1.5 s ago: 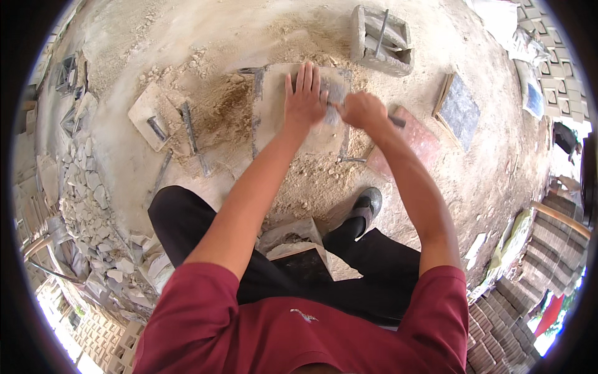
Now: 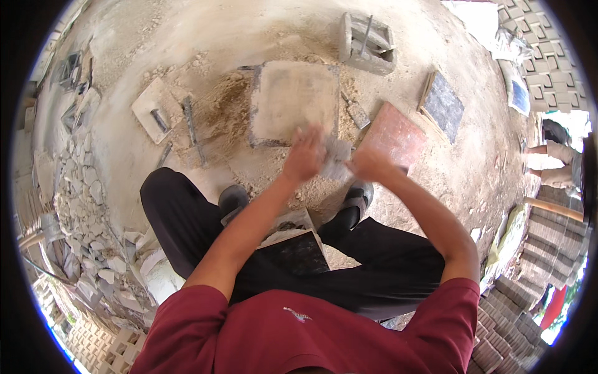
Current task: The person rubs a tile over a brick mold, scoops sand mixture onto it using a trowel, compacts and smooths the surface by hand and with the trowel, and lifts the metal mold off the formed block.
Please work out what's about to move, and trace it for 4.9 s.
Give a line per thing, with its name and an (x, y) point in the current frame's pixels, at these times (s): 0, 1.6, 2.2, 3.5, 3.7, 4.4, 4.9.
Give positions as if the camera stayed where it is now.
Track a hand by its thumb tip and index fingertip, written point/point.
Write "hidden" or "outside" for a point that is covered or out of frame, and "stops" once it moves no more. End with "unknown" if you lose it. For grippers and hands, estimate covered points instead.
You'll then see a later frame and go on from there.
square-bladed metal trowel: (337, 159) (305, 136) (308, 175) (286, 111) (290, 145) (403, 106) (404, 115)
left hand: (320, 142)/(313, 120) (243, 95)/(256, 104) (248, 92)/(258, 109) (232, 97)/(252, 95) (246, 85)/(250, 87) (354, 145)/(360, 122) (358, 108)/(361, 88)
right hand: (346, 157)/(362, 163) (320, 151)/(337, 159) (323, 173)/(339, 179) (303, 118)/(312, 118) (307, 150)/(319, 148) (419, 122)/(431, 134) (419, 130)/(430, 142)

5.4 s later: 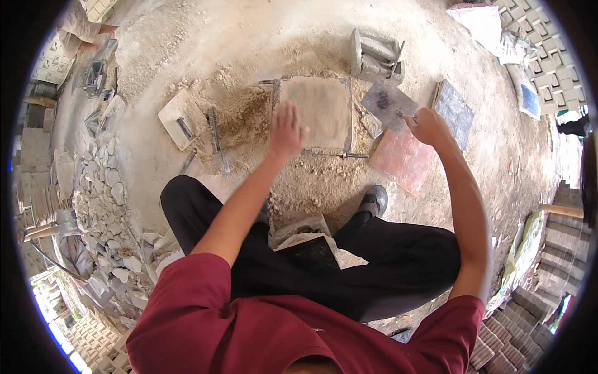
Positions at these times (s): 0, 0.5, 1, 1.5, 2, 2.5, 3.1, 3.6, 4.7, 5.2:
square-bladed metal trowel: (392, 107) (328, 109) (247, 152) (244, 146) (322, 120) (364, 103) (370, 94) (310, 143) (296, 117) (323, 130)
left hand: (307, 127)/(295, 105) (270, 126)/(268, 121) (205, 108)/(204, 116) (201, 85)/(202, 92) (295, 116)/(284, 101) (316, 111)/(303, 88) (317, 116)/(306, 95) (260, 102)/(252, 101) (244, 129)/(266, 125) (251, 121)/(268, 133)
right hand: (406, 117)/(419, 125) (341, 124)/(355, 129) (249, 165)/(252, 168) (259, 165)/(264, 168) (342, 140)/(345, 138) (382, 126)/(386, 128) (385, 116)/(387, 120) (330, 148)/(339, 158) (313, 123)/(320, 129) (340, 138)/(352, 144)

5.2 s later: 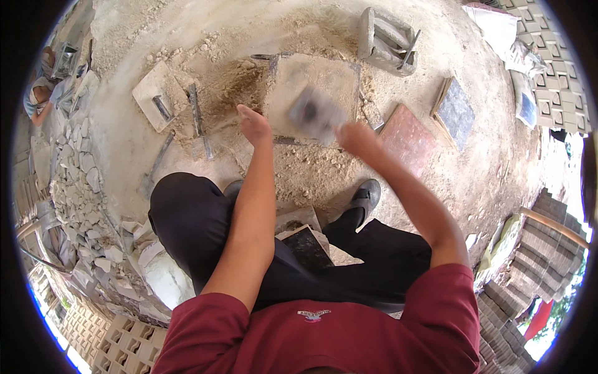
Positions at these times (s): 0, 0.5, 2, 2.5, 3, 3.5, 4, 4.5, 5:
square-bladed metal trowel: (320, 117) (295, 116) (296, 63) (318, 117) (328, 141) (348, 128) (353, 102) (311, 69) (291, 70)
left hand: (239, 103)/(257, 115) (237, 107)/(256, 113) (294, 59)/(285, 39) (309, 104)/(300, 83) (325, 131)/(311, 108) (350, 118)/(338, 93) (343, 95)/(333, 70) (309, 72)/(297, 50) (290, 71)/(279, 49)
right hand: (339, 128)/(351, 135) (324, 125)/(332, 129) (311, 77)/(314, 81) (325, 125)/(332, 134) (337, 155)/(339, 161) (354, 141)/(360, 148) (344, 112)/(352, 119) (320, 88)/(325, 92) (299, 87)/(307, 90)

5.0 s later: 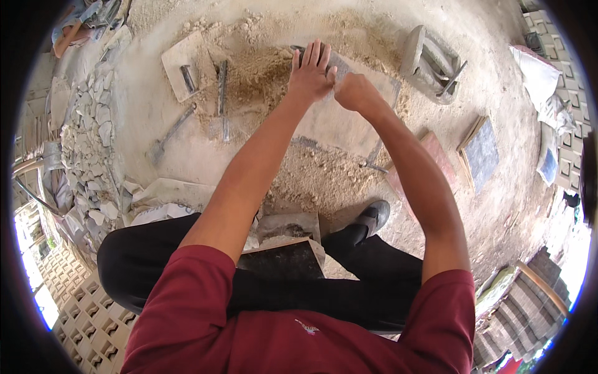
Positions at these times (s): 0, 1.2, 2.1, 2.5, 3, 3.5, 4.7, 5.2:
square-bladed metal trowel: (335, 73) (344, 80) (371, 137) (391, 90) (349, 65) (333, 96) (343, 94) (321, 148)
left hand: (334, 73)/(327, 48) (344, 75)/(337, 50) (375, 123)/(368, 96) (390, 92)/(388, 67) (345, 62)/(344, 40) (331, 90)/(332, 66) (339, 89)/(335, 64) (321, 136)/(319, 110)
right hand: (339, 92)/(345, 98) (347, 96)/(354, 104) (373, 145)/(381, 157) (389, 109)/(396, 118) (350, 79)/(350, 84) (332, 114)/(333, 120) (339, 109)/(343, 116) (320, 168)/(320, 173)

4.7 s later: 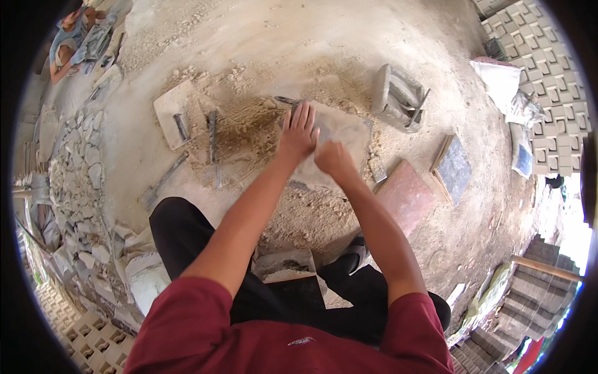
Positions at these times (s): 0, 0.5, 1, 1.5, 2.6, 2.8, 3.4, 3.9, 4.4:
square-bladed metal trowel: (319, 135) (304, 186) (306, 152) (324, 112) (341, 195) (295, 186) (300, 175) (433, 214) (559, 244)
left hand: (315, 130)/(309, 107) (303, 175)/(299, 152) (306, 160)/(301, 136) (321, 122)/(320, 99) (335, 189)/(335, 165) (299, 177)/(296, 154) (307, 172)/(306, 148) (402, 202)/(392, 185) (575, 234)/(567, 229)
right hand: (317, 149)/(320, 154) (305, 205)/(306, 209) (306, 180)/(308, 176) (321, 134)/(319, 141) (328, 214)/(329, 214) (296, 205)/(296, 211) (302, 200)/(303, 203) (427, 238)/(427, 246) (551, 289)/(534, 313)

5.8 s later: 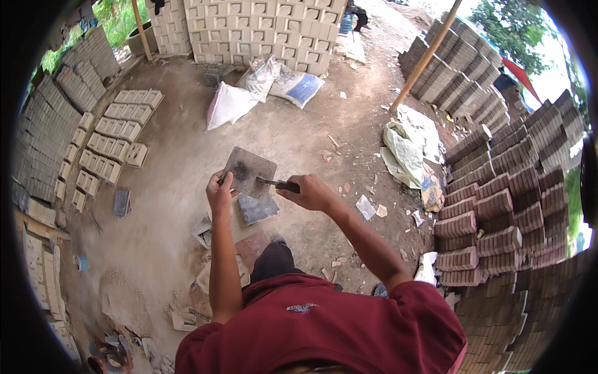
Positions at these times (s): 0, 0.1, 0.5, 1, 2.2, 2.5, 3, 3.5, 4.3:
square-bladed metal trowel: (255, 175) (241, 175) (225, 179) (226, 200) (256, 253) (255, 250) stops
bent metal rod: (215, 227) (215, 227) (215, 227) (215, 227) (215, 227) (215, 227) (214, 227) (203, 211) (227, 211)
left hand: (229, 174)/(229, 174) (219, 179)/(219, 180) (210, 188)/(211, 191) (220, 218)/(221, 222) (259, 263)/(257, 266) (255, 257)/(256, 263) (223, 248)/(223, 254) (221, 250)/(220, 254) (197, 235)/(189, 242)
right hand: (282, 193)/(290, 191) (268, 185)/(277, 182) (249, 178)/(258, 172) (247, 190)/(251, 184) (261, 237)/(259, 236) (258, 236)/(255, 235) (213, 227)/(210, 228) (210, 212)/(208, 212) (213, 231)/(215, 215)

